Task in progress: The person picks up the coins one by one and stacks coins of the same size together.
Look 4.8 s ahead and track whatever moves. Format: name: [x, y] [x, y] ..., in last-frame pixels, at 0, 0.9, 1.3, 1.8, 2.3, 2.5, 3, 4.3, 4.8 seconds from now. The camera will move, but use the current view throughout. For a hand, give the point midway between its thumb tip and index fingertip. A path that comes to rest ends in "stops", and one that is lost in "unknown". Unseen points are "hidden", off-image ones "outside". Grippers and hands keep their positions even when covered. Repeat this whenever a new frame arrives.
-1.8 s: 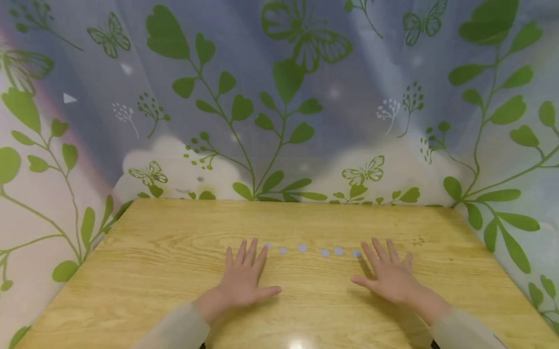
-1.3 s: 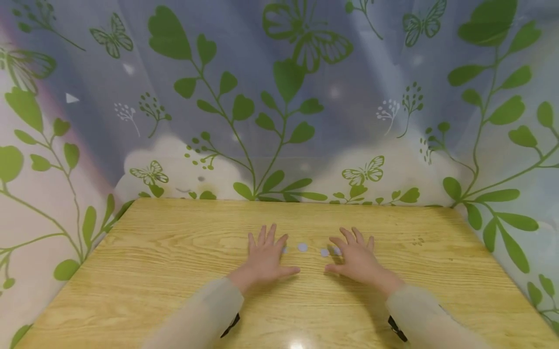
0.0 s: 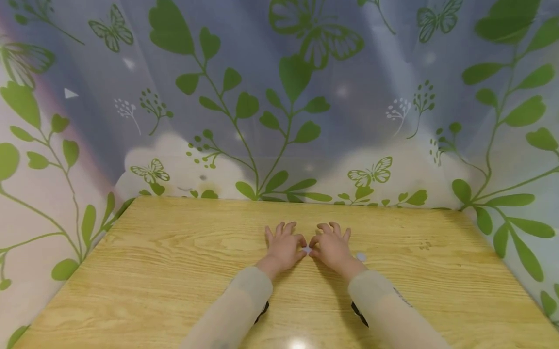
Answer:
large silver coin: [307, 250] [310, 261] [314, 271] [318, 283] [319, 293] [320, 292] [320, 292] hidden [320, 294]
large silver coin: hidden hidden hidden hidden hidden hidden [343, 253] [343, 266] [326, 288]
right hand: [308, 247] [311, 258] [315, 268] [319, 280] [321, 289] [325, 277] [341, 250] [344, 257] [326, 276]

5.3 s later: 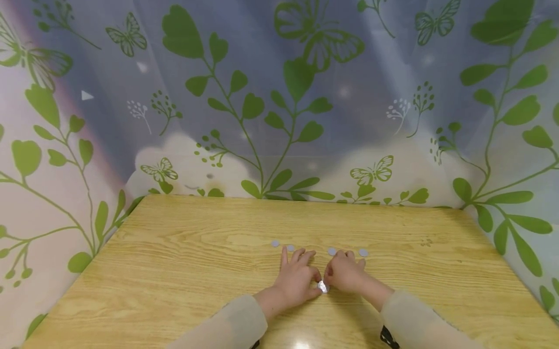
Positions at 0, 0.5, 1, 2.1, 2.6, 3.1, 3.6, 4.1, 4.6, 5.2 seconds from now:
left hand: [319, 283] [317, 282] [317, 283] [318, 281] [318, 282] [315, 275] [290, 249] [290, 245] [288, 250] [293, 250]
right hand: [324, 276] [326, 281] [326, 283] [325, 281] [326, 282] [330, 283] [335, 282] [333, 282] [324, 282] [324, 282]

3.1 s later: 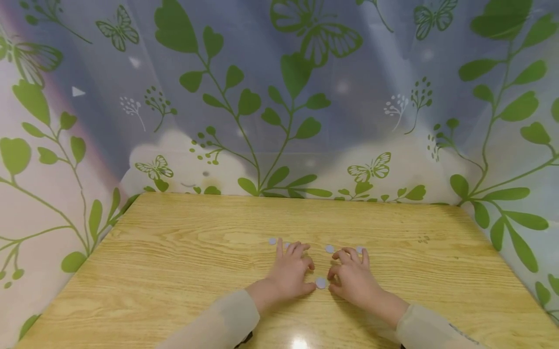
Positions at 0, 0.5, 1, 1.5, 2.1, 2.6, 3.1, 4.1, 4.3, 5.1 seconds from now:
small silver coin: [287, 244] [287, 244] [288, 245] [291, 250] [290, 251] [286, 266] [271, 277] [268, 278] [269, 277] [275, 280]
small silver coin: [272, 240] [272, 240] [272, 240] [272, 240] [272, 240] [272, 240] [272, 240] [271, 240] [273, 242] [289, 256]
left hand: [312, 273] [287, 247] [287, 243] [285, 248] [290, 248] [285, 263] [271, 273] [269, 274] [269, 274] [275, 277]
right hand: [327, 281] [333, 279] [330, 280] [322, 280] [322, 280] [321, 280] [312, 265] [270, 237] [273, 239] [289, 248]

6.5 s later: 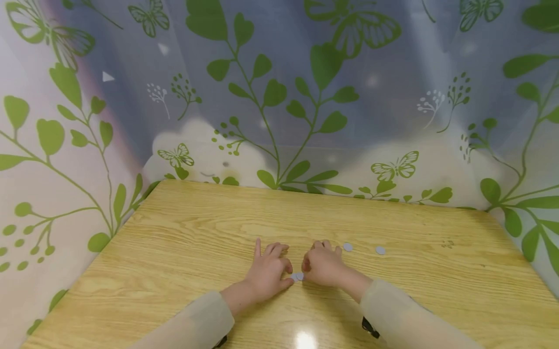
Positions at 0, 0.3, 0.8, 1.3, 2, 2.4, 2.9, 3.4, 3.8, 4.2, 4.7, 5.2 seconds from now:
medium silver coin: [381, 250] [381, 250] [381, 250] [381, 250] [381, 250] [381, 250] [381, 250] [381, 250] [380, 250] [380, 251] [379, 263] [373, 279]
right hand: [301, 272] [301, 276] [299, 275] [298, 274] [297, 273] [297, 272] [321, 258] [367, 247] [377, 246] [376, 247] [375, 260] [369, 276]

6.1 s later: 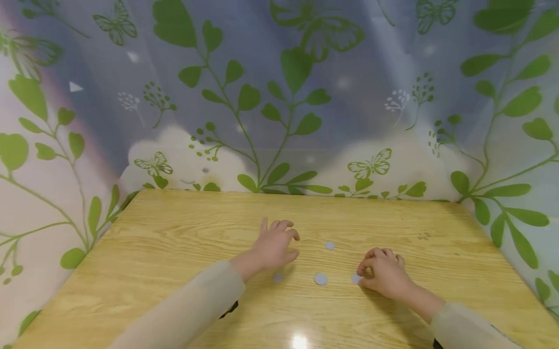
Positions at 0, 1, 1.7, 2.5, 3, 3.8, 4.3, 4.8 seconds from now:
medium silver coin: [329, 245] [331, 245] [332, 247] [334, 254] [344, 265] [359, 276] stops
left hand: [297, 244] [329, 242] [327, 243] [326, 247] [336, 255] [349, 266] [352, 269] [350, 260]

